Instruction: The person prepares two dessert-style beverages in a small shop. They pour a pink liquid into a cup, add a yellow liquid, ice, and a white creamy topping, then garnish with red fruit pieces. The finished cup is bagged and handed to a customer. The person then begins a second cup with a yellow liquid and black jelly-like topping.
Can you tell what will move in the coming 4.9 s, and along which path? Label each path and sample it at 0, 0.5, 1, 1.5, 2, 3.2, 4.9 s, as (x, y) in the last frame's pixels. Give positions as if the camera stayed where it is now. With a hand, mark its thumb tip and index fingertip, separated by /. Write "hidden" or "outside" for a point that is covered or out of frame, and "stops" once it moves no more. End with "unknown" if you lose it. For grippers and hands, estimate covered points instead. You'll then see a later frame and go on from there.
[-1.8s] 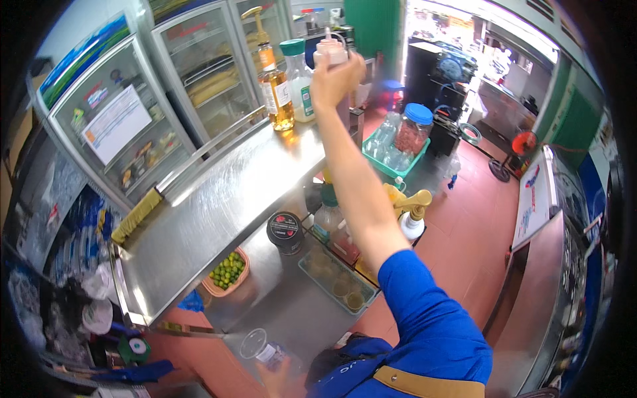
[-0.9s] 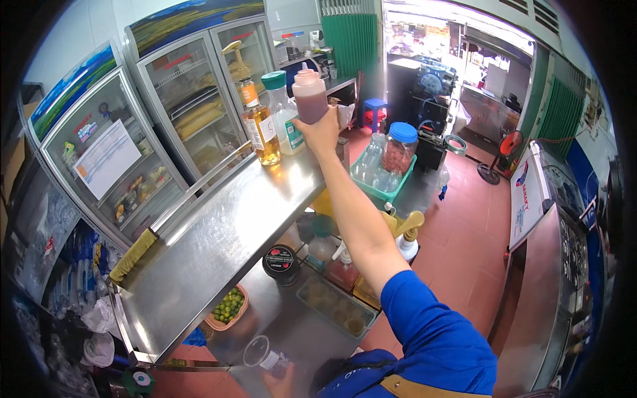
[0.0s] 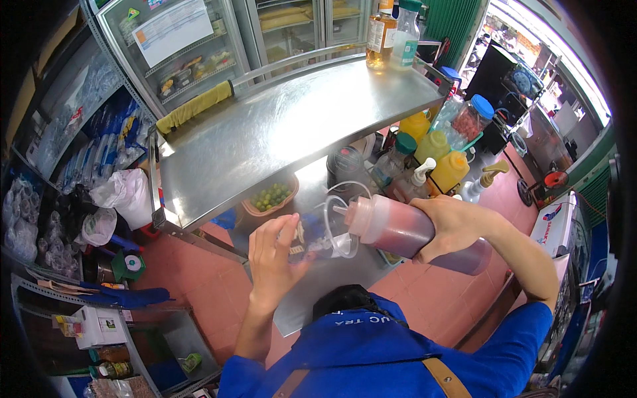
squeeze bottle of red syrup: (413, 233) (433, 238) (444, 199) (442, 193) (441, 208) (440, 202) hidden
clear printed plastic cup: (320, 235) (324, 252) (317, 262) (312, 266) (309, 253) (342, 223) (543, 203)
left hand: (310, 250)/(296, 216) (306, 263)/(309, 231) (292, 293)/(326, 255) (292, 306)/(323, 257) (312, 252)/(273, 234) (341, 228)/(316, 202) (544, 216)/(543, 206)
right hand: (421, 261)/(415, 222) (433, 256)/(430, 224) (423, 230)/(408, 207) (421, 216)/(406, 197) (446, 224)/(431, 210) (454, 231)/(449, 185) (566, 206)/(568, 205)

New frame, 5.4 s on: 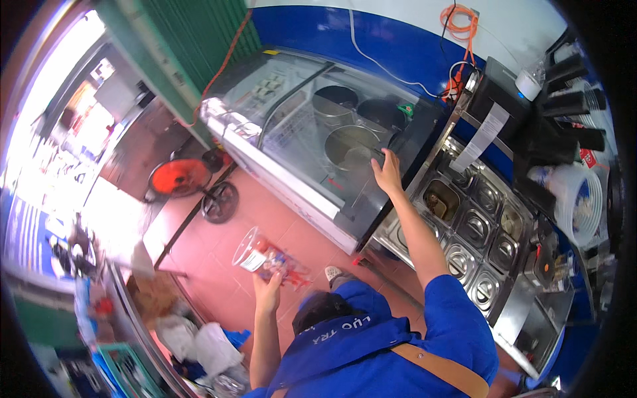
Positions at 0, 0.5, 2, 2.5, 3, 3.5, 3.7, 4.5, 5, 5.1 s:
clear printed plastic cup: (267, 260) (225, 159) (251, 151) (280, 127) (316, 110) (330, 127) (340, 131) (350, 138) (286, 137) (270, 138)
sliding glass freezer lid: (348, 139) (335, 120) (291, 99) stops
clear measuring jug: hidden hidden (348, 189) (362, 172) (380, 132) (380, 116) (369, 118) (385, 133) (365, 170) (363, 176)
left hand: (278, 271)/(264, 252) (228, 167)/(226, 158) (256, 160)/(255, 149) (280, 142)/(287, 127) (312, 130)/(323, 110) (321, 144)/(334, 126) (330, 147)/(341, 133) (345, 154)/(353, 132) (291, 151)/(293, 133) (277, 151)/(279, 135)
right hand: (373, 159)/(382, 149) (360, 126)/(370, 136) (349, 192)/(352, 193) (360, 168)/(365, 176) (388, 132)/(383, 136) (377, 114)/(377, 121) (360, 119)/(367, 119) (377, 135)/(382, 141) (359, 155)/(368, 150) (315, 122)/(324, 112)

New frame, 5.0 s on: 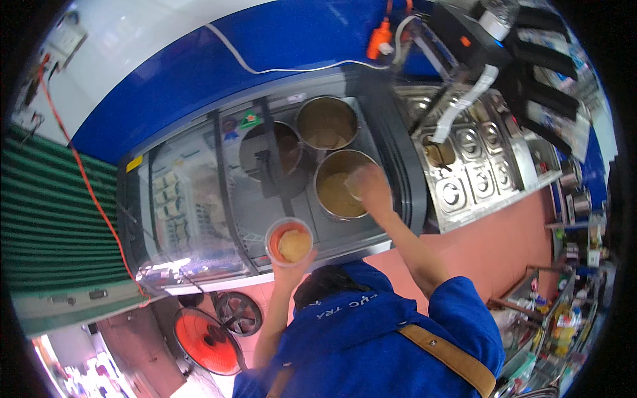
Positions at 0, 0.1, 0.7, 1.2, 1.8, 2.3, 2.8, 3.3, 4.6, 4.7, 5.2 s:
clear printed plastic cup: (290, 243) (276, 260) (282, 270) (440, 247) (521, 199) (538, 212) (544, 219) (536, 164) (530, 158) stops
sliding glass freezer lid: (213, 189) (213, 189) (309, 174) (432, 196) hidden hidden hidden hidden hidden hidden hidden
metal ice scoop: hidden hidden hidden hidden (538, 176) (506, 187) (498, 168) (543, 149) (525, 163) (536, 158) (548, 150)
left hand: (310, 249)/(290, 231) (301, 264)/(280, 248) (312, 280)/(299, 264) (451, 267)/(442, 235) (525, 214)/(523, 196) (543, 209)/(533, 204) (546, 212)/(537, 213) (540, 168)/(532, 161) (533, 159)/(528, 155) (533, 162)/(525, 156) (530, 165)/(526, 157)
right hand: (356, 182)/(358, 169) (290, 195)/(285, 176) (354, 158)/(361, 153) (466, 239)/(467, 235) (542, 182)/(541, 181) (510, 181)/(508, 179) (498, 169)/(496, 166) (551, 148)/(547, 142) (531, 159)/(527, 155) (543, 153)/(542, 152) (555, 146)/(554, 144)

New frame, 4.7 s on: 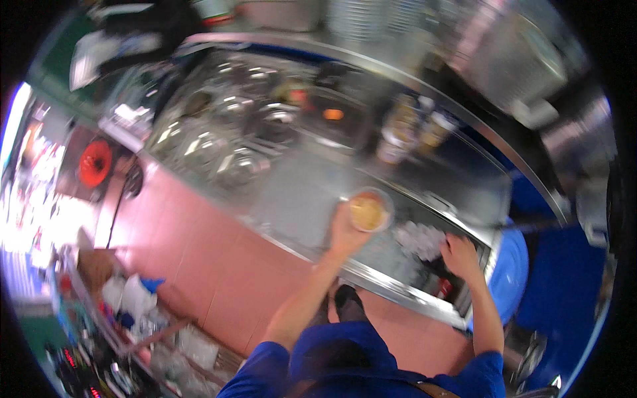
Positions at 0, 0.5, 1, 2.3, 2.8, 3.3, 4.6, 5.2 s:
clear printed plastic cup: (367, 211) (374, 218) (368, 224) outside outside outside hidden outside
metal ice scoop: (421, 241) (428, 226) hidden hidden hidden hidden hidden hidden
left hand: (381, 225)/(363, 200) (377, 231)/(364, 204) (378, 238)/(361, 206) outside outside outside unknown
right hand: (443, 245)/(448, 246) (457, 231)/(462, 231) (368, 256)/(391, 219) outside unknown

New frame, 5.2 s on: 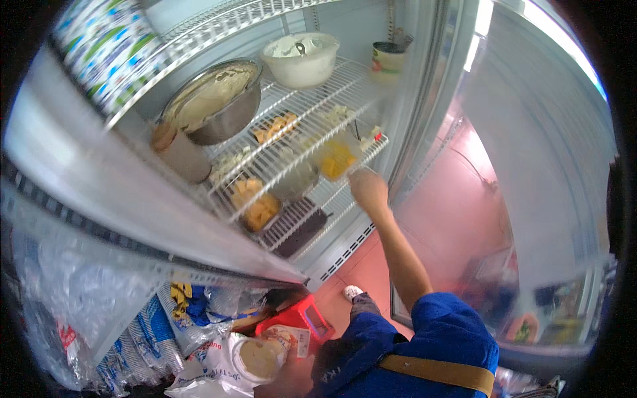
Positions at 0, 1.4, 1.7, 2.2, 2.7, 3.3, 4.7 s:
clear printed plastic cup: (259, 358) (309, 275) (302, 249) (309, 239) (310, 244) (320, 237) (332, 235)
metal tongs: hidden (285, 183) (311, 197) (317, 192) (335, 169) (333, 181) hidden
orange pudding slice: hidden hidden (291, 230) (302, 214) (308, 237) (317, 210) (341, 226)
left hand: (299, 342)/(270, 329) (329, 269)/(296, 267) (321, 242)/(284, 249) (329, 228)/(295, 230) (326, 234)/(295, 238) (334, 232)/(306, 232) (361, 231)/(341, 220)
right hand: (350, 175)/(355, 178) (296, 180)/(293, 173) (325, 188)/(320, 186) (341, 193)/(334, 183) (361, 171)/(352, 165) (356, 183)/(346, 175) (289, 86)/(287, 80)

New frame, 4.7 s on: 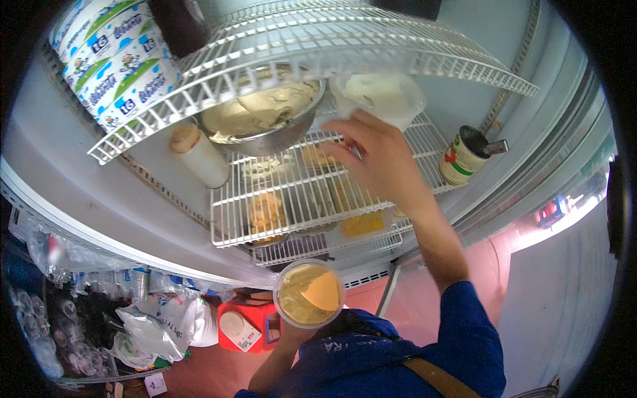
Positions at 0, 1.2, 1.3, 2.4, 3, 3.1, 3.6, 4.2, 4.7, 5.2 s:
clear printed plastic cup: (309, 294) (258, 187) (258, 186) (246, 173) (252, 174) (253, 174) (251, 173) (252, 171) (251, 171) (248, 176)
orange pudding slice: (321, 291) (269, 179) (269, 178) (259, 167) hidden hidden hidden hidden hidden hidden
long metal spoon: hidden (283, 78) (284, 77) (287, 110) (297, 145) (302, 145) (305, 139) (304, 152) (315, 159) (303, 137)
left hand: (334, 307)/(326, 284) (288, 214)/(270, 191) (290, 213)/(272, 190) (281, 191)/(251, 165) (281, 192)/(243, 167) (281, 192)/(243, 166) (278, 190)/(239, 167) (280, 191)/(241, 166) (279, 193)/(241, 165) (276, 195)/(231, 166)
right hand: (327, 147)/(332, 134) (323, 115)/(320, 103) (333, 113)/(329, 101) (343, 77)/(341, 86) (358, 171)/(355, 158) (359, 173)/(357, 160) (388, 159)/(377, 144) (381, 158)/(373, 141) (386, 170)/(377, 150) (382, 161)/(372, 136)

